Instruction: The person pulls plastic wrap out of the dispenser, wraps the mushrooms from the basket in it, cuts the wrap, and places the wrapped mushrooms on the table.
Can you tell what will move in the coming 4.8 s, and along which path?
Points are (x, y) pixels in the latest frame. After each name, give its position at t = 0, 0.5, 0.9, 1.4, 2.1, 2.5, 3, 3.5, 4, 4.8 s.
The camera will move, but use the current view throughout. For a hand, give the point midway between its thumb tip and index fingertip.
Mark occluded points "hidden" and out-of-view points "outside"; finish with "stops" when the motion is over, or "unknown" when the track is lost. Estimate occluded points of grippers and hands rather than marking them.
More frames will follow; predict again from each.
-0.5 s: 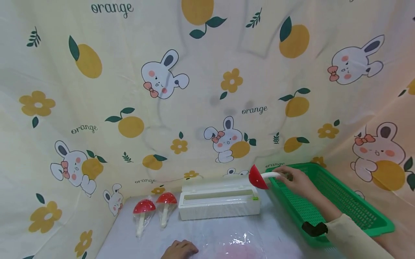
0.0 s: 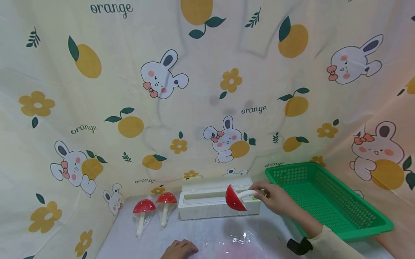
red-capped toy mushroom: (239, 197) (223, 222) (215, 235) (214, 234) (214, 238) (214, 240) (215, 241) (215, 242) (215, 242) (215, 237)
clear plastic wrap sheet: (231, 242) (231, 242) (231, 242) (231, 242) (225, 243) (224, 243) (225, 244) (226, 241) (226, 239) (225, 233)
left hand: outside outside outside outside outside outside outside outside (197, 254) (202, 236)
right hand: (255, 193) (239, 217) (232, 233) (232, 236) (234, 237) (234, 238) (246, 246) outside (266, 258) (255, 231)

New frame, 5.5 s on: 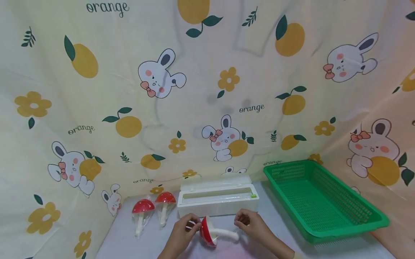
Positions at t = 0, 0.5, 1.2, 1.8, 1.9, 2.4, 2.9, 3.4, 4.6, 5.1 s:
red-capped toy mushroom: (213, 232) (213, 230) (214, 224) (216, 211) (216, 210) (217, 207) (216, 203) (214, 197) (209, 194) (209, 189)
clear plastic wrap sheet: (219, 229) (218, 229) (219, 224) (220, 212) (220, 211) (221, 208) (220, 204) (219, 198) (214, 195) (215, 191)
left hand: (205, 223) (206, 225) (209, 225) (211, 214) (212, 213) (215, 207) (216, 203) (213, 197) (207, 195) (206, 189)
right hand: (239, 222) (234, 231) (235, 230) (237, 208) (237, 206) (237, 203) (234, 208) (234, 197) (227, 195) (230, 189)

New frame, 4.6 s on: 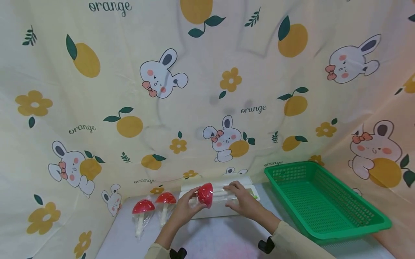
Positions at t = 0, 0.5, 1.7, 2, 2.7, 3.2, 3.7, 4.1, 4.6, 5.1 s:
red-capped toy mushroom: (209, 195) (210, 190) (210, 173) (210, 170) (210, 165) (209, 176) (209, 187) (208, 193) stops
clear plastic wrap sheet: (215, 196) (215, 191) (216, 176) (216, 173) (216, 169) (216, 178) (214, 188) (214, 193) stops
left hand: (208, 195) (207, 189) (207, 174) (207, 171) (206, 167) (207, 176) (205, 185) (204, 191) stops
right hand: (228, 195) (231, 190) (231, 173) (231, 170) (231, 166) (233, 173) (229, 187) (230, 193) stops

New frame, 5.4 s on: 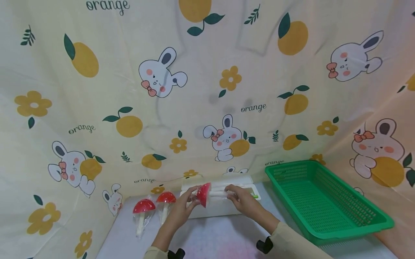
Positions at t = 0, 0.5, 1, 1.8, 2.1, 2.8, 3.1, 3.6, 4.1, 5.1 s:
red-capped toy mushroom: (208, 194) (208, 193) (206, 190) (205, 181) (205, 181) (207, 204) (209, 214) (210, 219) (212, 221) (214, 222)
clear plastic wrap sheet: (213, 194) (213, 192) (211, 191) (211, 184) (208, 184) (211, 205) (214, 212) (215, 216) (218, 220) (221, 221)
left hand: (205, 194) (205, 194) (204, 190) (204, 181) (203, 183) (204, 203) (207, 214) (209, 221) (213, 220) (215, 213)
right hand: (229, 194) (229, 195) (229, 191) (229, 183) (228, 182) (230, 204) (233, 213) (234, 218) (236, 220) (259, 196)

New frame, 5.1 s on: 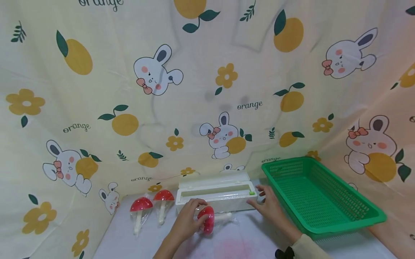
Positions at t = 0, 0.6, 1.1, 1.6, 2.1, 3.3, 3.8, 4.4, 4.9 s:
left hand: (212, 210) (219, 195) (228, 188) (244, 189) (252, 190) (254, 193) (253, 194) (248, 195) (246, 196)

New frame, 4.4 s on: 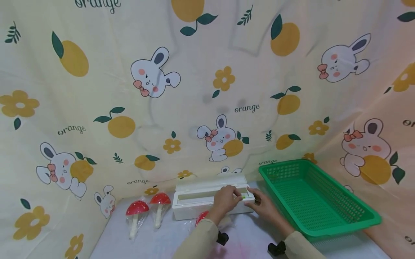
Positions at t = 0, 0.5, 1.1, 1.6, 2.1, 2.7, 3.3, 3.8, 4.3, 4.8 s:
small green slide cutter: (244, 198) (242, 198) (239, 198) (228, 199) (216, 201) (206, 202) (189, 203) (181, 204) (179, 204) (176, 204)
left hand: (245, 198) (243, 198) (240, 199) (229, 200) (217, 201) (207, 202) (191, 204) (183, 204) (180, 204) (178, 205)

